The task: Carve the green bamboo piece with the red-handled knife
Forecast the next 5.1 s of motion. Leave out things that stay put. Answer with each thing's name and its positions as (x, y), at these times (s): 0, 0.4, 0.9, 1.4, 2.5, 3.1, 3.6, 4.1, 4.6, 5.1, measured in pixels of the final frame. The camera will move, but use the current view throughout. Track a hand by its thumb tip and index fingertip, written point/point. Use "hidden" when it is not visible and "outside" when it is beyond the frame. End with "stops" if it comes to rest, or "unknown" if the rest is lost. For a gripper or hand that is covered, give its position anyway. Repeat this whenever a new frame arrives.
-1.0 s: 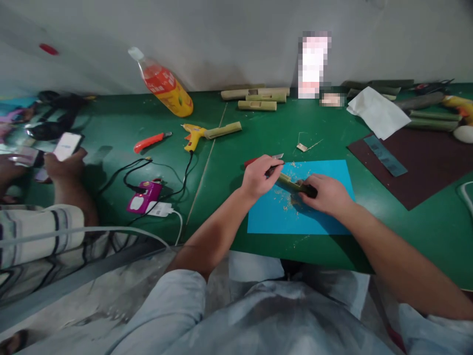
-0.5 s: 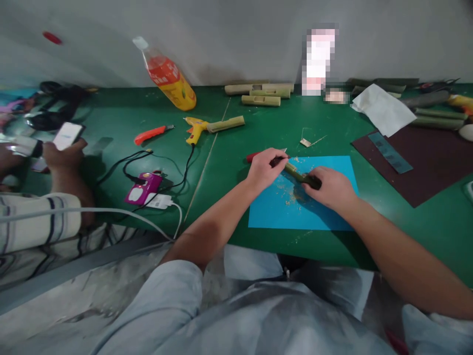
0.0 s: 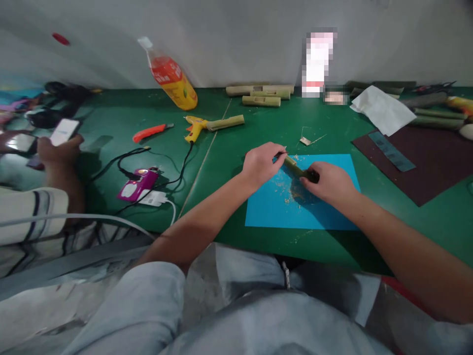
green bamboo piece: (300, 172) (301, 172) (300, 183) (306, 178) (306, 173) stops
small dark-handled carving knife: (279, 156) (276, 157) (280, 147) (286, 158) (297, 167) (278, 153) (281, 157) (284, 160) stops
left hand: (283, 155)/(285, 153) (281, 156)/(283, 155) (291, 143)/(292, 147) (291, 155)/(294, 154) (294, 162)/(296, 164) (286, 151)/(288, 153) (287, 157)/(291, 156) (288, 161)/(294, 153) (290, 162)/(289, 159) (286, 166)/(291, 161)
right hand: (303, 178)/(309, 179) (305, 178)/(309, 179) (304, 189)/(306, 187) (309, 183)/(311, 178) stops

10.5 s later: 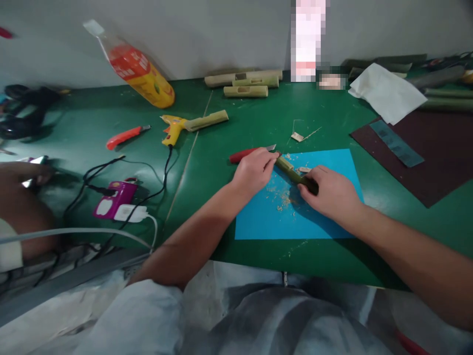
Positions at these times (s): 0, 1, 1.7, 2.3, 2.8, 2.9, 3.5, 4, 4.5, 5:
small dark-handled carving knife: (272, 161) hidden (294, 178) (288, 173) (292, 173) (291, 173) (288, 172) (270, 164) (284, 172) (293, 176)

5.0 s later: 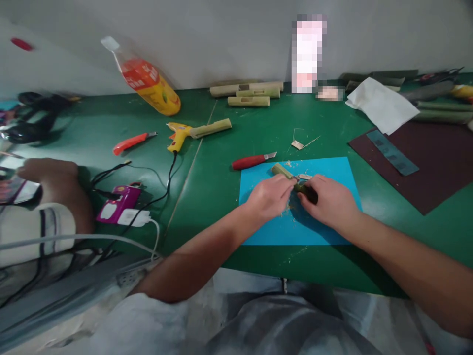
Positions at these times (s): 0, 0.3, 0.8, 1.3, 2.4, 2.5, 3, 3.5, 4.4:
small dark-handled carving knife: (293, 182) (288, 179) (288, 180) (279, 176) (277, 143) (265, 160) (266, 162) (267, 167) (273, 177)
left hand: (285, 178)/(290, 177) (280, 174)/(285, 171) (284, 176)/(289, 175) (284, 177)/(289, 176) (277, 137)/(280, 143) (271, 159)/(274, 161) (275, 162)/(276, 166) (271, 164)/(273, 164) (277, 179)/(281, 172)

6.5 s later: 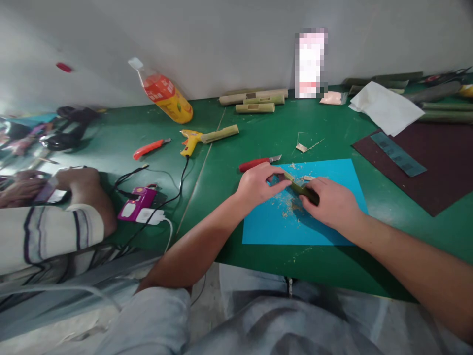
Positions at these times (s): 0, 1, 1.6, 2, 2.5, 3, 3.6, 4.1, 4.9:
small dark-handled carving knife: (275, 178) (272, 178) (273, 176) (273, 175) (272, 177) (272, 176) (271, 177) (273, 179) (283, 184)
left hand: (287, 181)/(286, 173) (280, 181)/(282, 172) (279, 182)/(281, 171) (276, 183)/(281, 170) (275, 181)/(282, 172) (278, 182)/(282, 171) (275, 176)/(281, 171) (278, 179)/(281, 172) (285, 181)/(289, 179)

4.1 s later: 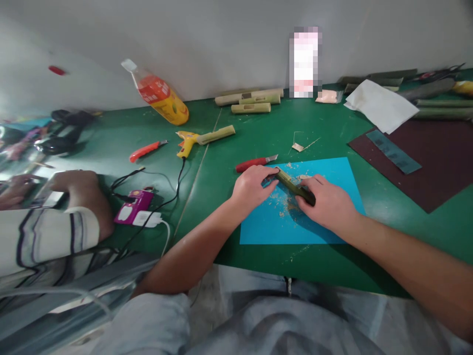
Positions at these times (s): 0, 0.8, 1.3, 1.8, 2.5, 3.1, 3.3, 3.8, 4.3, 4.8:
small dark-handled carving knife: (271, 178) (281, 184) (278, 181) (276, 181) (292, 192) (279, 186) (291, 192) (295, 194) (276, 183) (267, 176)
left hand: (275, 179)/(278, 172) (282, 181)/(287, 179) (283, 182)/(287, 180) (286, 186)/(290, 183) (287, 184)/(291, 183) (287, 186)/(291, 184) (286, 186)/(291, 183) (288, 188)/(291, 184) (285, 186)/(288, 183) (280, 180)/(284, 179)
right hand: (300, 195)/(301, 187) (299, 195)/(303, 195) stops

